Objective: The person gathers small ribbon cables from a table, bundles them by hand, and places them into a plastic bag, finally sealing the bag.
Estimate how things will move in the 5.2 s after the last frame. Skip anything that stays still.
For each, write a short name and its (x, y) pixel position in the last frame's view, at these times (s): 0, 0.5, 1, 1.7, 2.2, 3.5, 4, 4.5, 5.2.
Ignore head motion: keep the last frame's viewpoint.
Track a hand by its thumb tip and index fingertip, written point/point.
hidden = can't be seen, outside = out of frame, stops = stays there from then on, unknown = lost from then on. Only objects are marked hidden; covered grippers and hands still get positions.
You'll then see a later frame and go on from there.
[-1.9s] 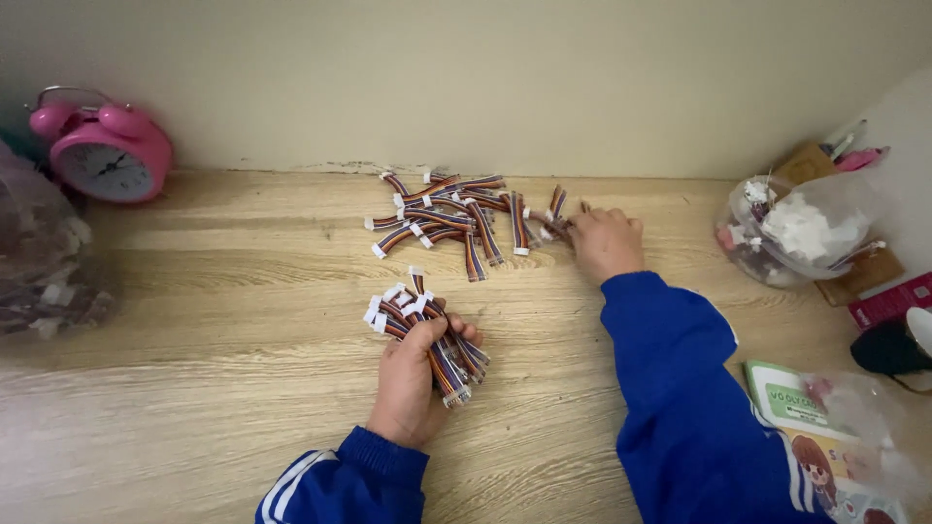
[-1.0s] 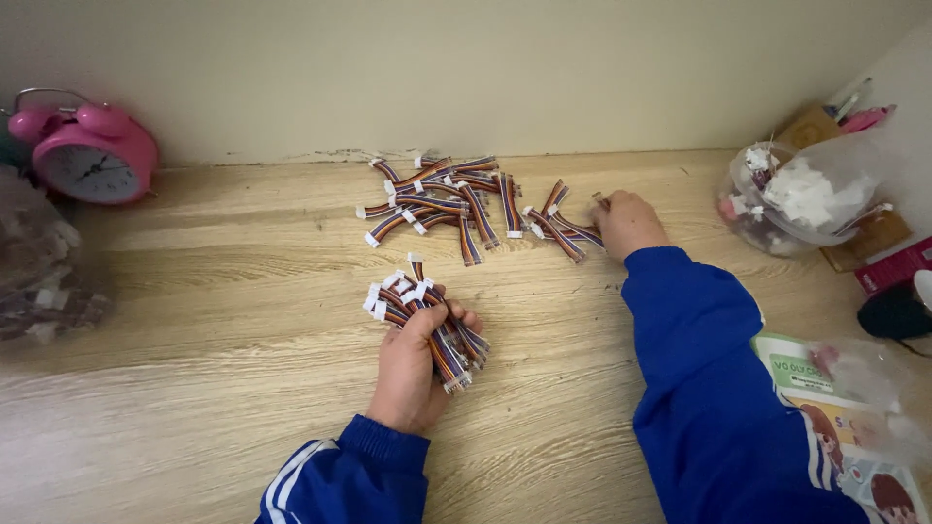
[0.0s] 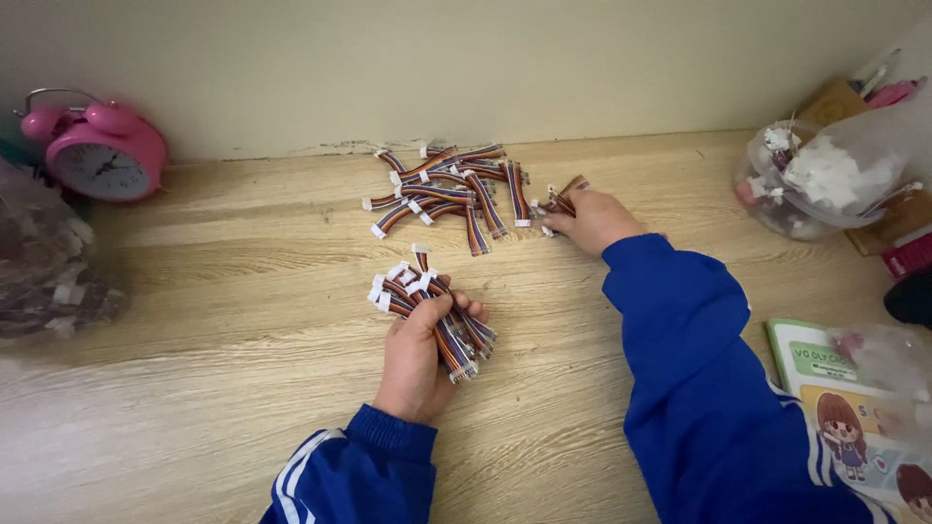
thick bundle of ribbon cables: (434, 316) (434, 315) (434, 316) (436, 316) (437, 314) (433, 313) (426, 310) (434, 304) (323, 349)
small bunch of ribbon cables: (556, 207) (560, 210) (590, 188) (547, 164) (519, 166) (463, 184) (518, 194) (492, 266) hidden
left hand: (452, 294)/(451, 285) (451, 296)/(451, 286) (451, 297)/(451, 284) (452, 294)/(454, 285) (453, 296)/(454, 288) (452, 296)/(449, 292) (444, 286)/(443, 284) (460, 278)/(464, 288) (320, 384)/(264, 292)
right hand: (544, 215)/(565, 211) (560, 212)/(557, 197) (578, 204)/(598, 201) (511, 197)/(540, 193) (506, 189)/(524, 182) (440, 218)/(476, 207) (512, 232)/(522, 218) (471, 288)/(485, 293) (304, 406)/(317, 379)

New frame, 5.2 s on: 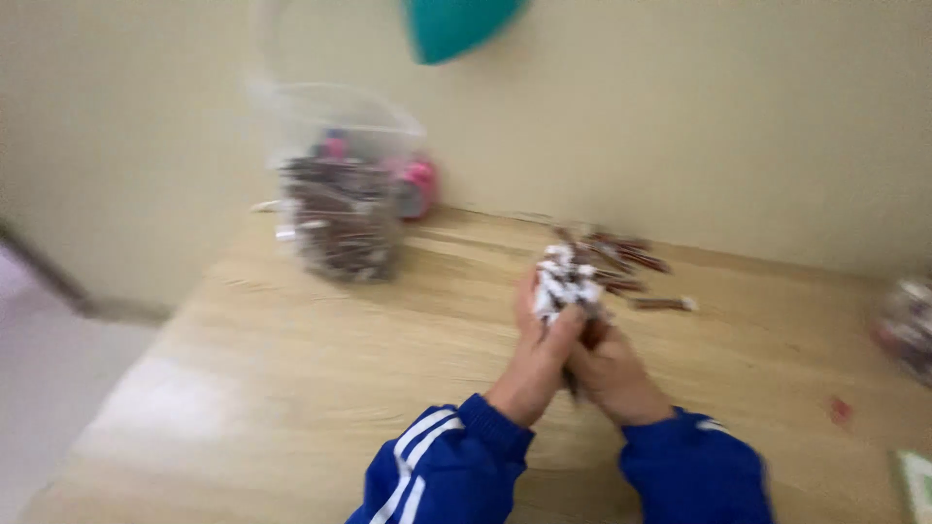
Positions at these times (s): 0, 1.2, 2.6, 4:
clear zip bag of ribbon cables: (342, 201) (330, 212) (322, 209) (310, 199)
thick bundle of ribbon cables: (568, 298) (298, 30) (275, 99) (302, 133)
left hand: (583, 303)/(534, 265) (277, 141)/(268, 140) (252, 153)/(226, 140) (258, 113)/(236, 115)
right hand: (550, 326)/(547, 322) (267, 52)/(272, 49) (278, 142)/(281, 109) (311, 162)/(315, 143)

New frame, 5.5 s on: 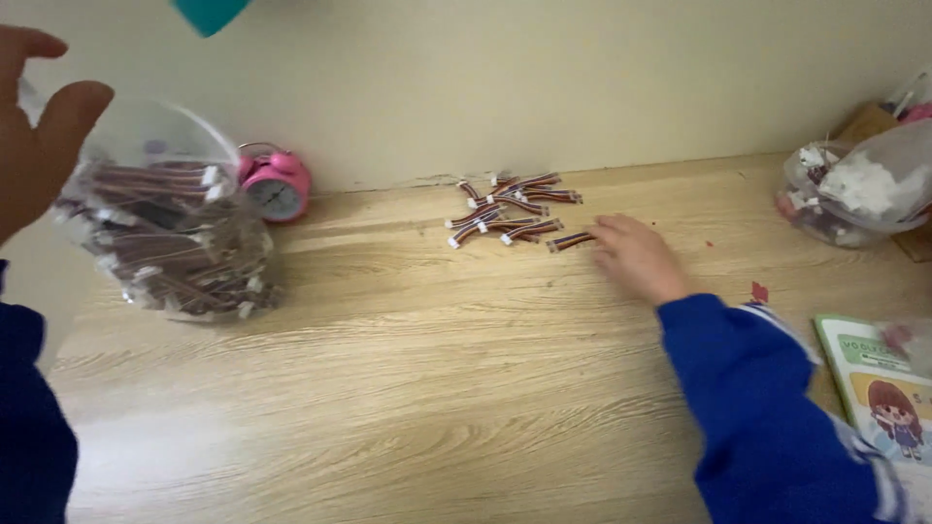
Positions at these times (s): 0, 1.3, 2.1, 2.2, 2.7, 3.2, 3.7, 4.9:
small bunch of ribbon cables: (510, 211) (501, 202) (512, 157) (517, 155) (502, 170) (483, 172) (474, 161) (536, 195)
right hand: (595, 252)/(589, 227) (508, 207)/(519, 204) (492, 177)/(510, 169) (509, 171)/(521, 165) (510, 186)/(517, 179) (488, 185)/(497, 182) (477, 187)/(488, 179) (553, 218)/(559, 211)

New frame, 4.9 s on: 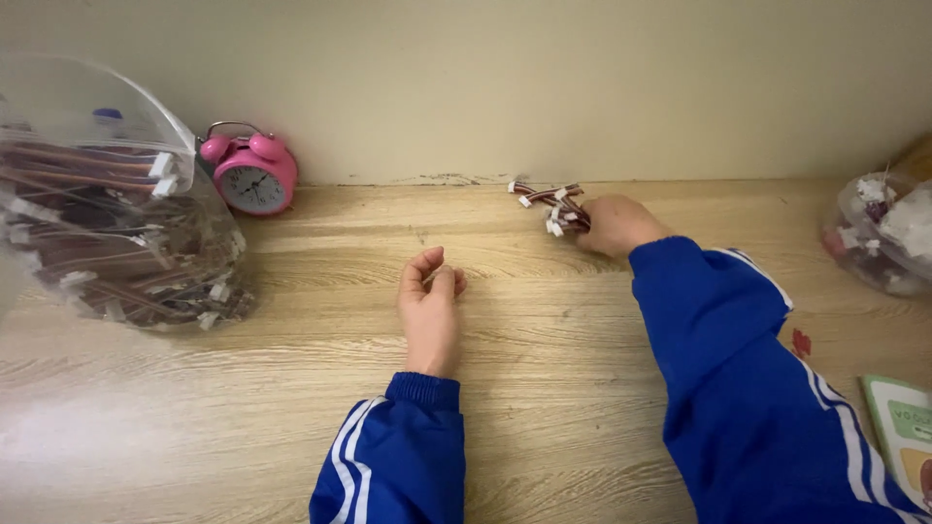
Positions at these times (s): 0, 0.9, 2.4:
clear zip bag of ribbon cables: (119, 218) (119, 218) (123, 240)
small bunch of ribbon cables: (561, 208) (542, 255) outside
left hand: (447, 272)/(441, 255) (500, 279)/(441, 220) outside
right hand: (579, 238)/(586, 229) (513, 273)/(511, 255) outside/(19, 137)

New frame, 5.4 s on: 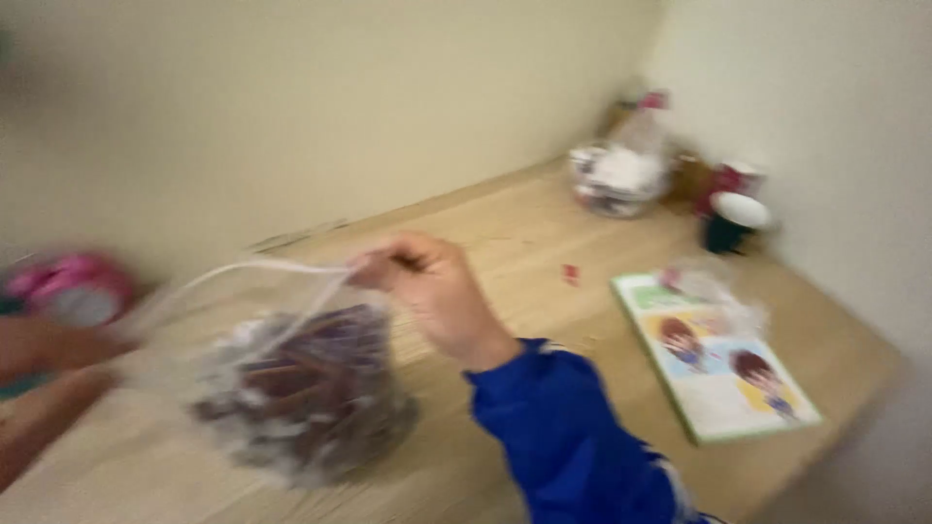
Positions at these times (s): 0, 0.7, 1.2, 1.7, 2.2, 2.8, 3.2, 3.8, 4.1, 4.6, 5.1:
clear zip bag of ribbon cables: (299, 381) (250, 378) (256, 400) (261, 400) (256, 401) (253, 403) (246, 395) (246, 403) (256, 405) (246, 408) (233, 409)
left hand: (104, 379)/(119, 360) (140, 318)/(130, 323) (290, 301)/(275, 275) (290, 283)/(285, 291) (290, 280)/(290, 278) (296, 280)/(292, 284) (254, 309)/(234, 300) (273, 302)/(260, 308) (280, 295)/(261, 299) (279, 294)/(264, 287) (229, 299)/(220, 311)
right hand: (360, 268)/(354, 266) (345, 244)/(337, 246) (290, 267)/(279, 267) (326, 271)/(330, 275) (311, 278)/(318, 275) (295, 282)/(294, 274) (312, 272)/(311, 271) (289, 294)/(302, 277) (289, 290)/(296, 281) (261, 292)/(256, 290) (248, 302)/(273, 302)

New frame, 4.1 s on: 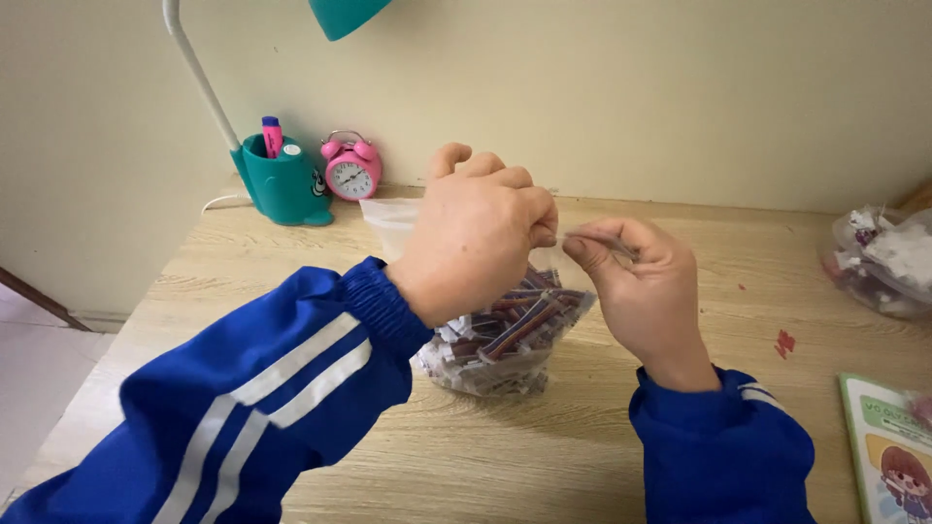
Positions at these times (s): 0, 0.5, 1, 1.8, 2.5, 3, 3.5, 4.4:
clear zip bag of ribbon cables: (498, 320) (493, 320) (478, 315) (483, 311) (483, 313) (485, 316) (479, 311) (468, 315)
left hand: (556, 238)/(537, 234) (551, 236)/(541, 225) (510, 223)/(498, 230) (506, 218)/(497, 232) (503, 224)/(495, 235) (483, 223)/(491, 235) (464, 215)/(455, 233) (480, 219)/(466, 218)
right hand: (565, 237)/(571, 231) (554, 231)/(552, 228) (534, 233)/(547, 242) (527, 225)/(531, 239) (520, 223)/(518, 235) (533, 210)/(519, 234) (509, 224)/(516, 235) (481, 218)/(484, 222)

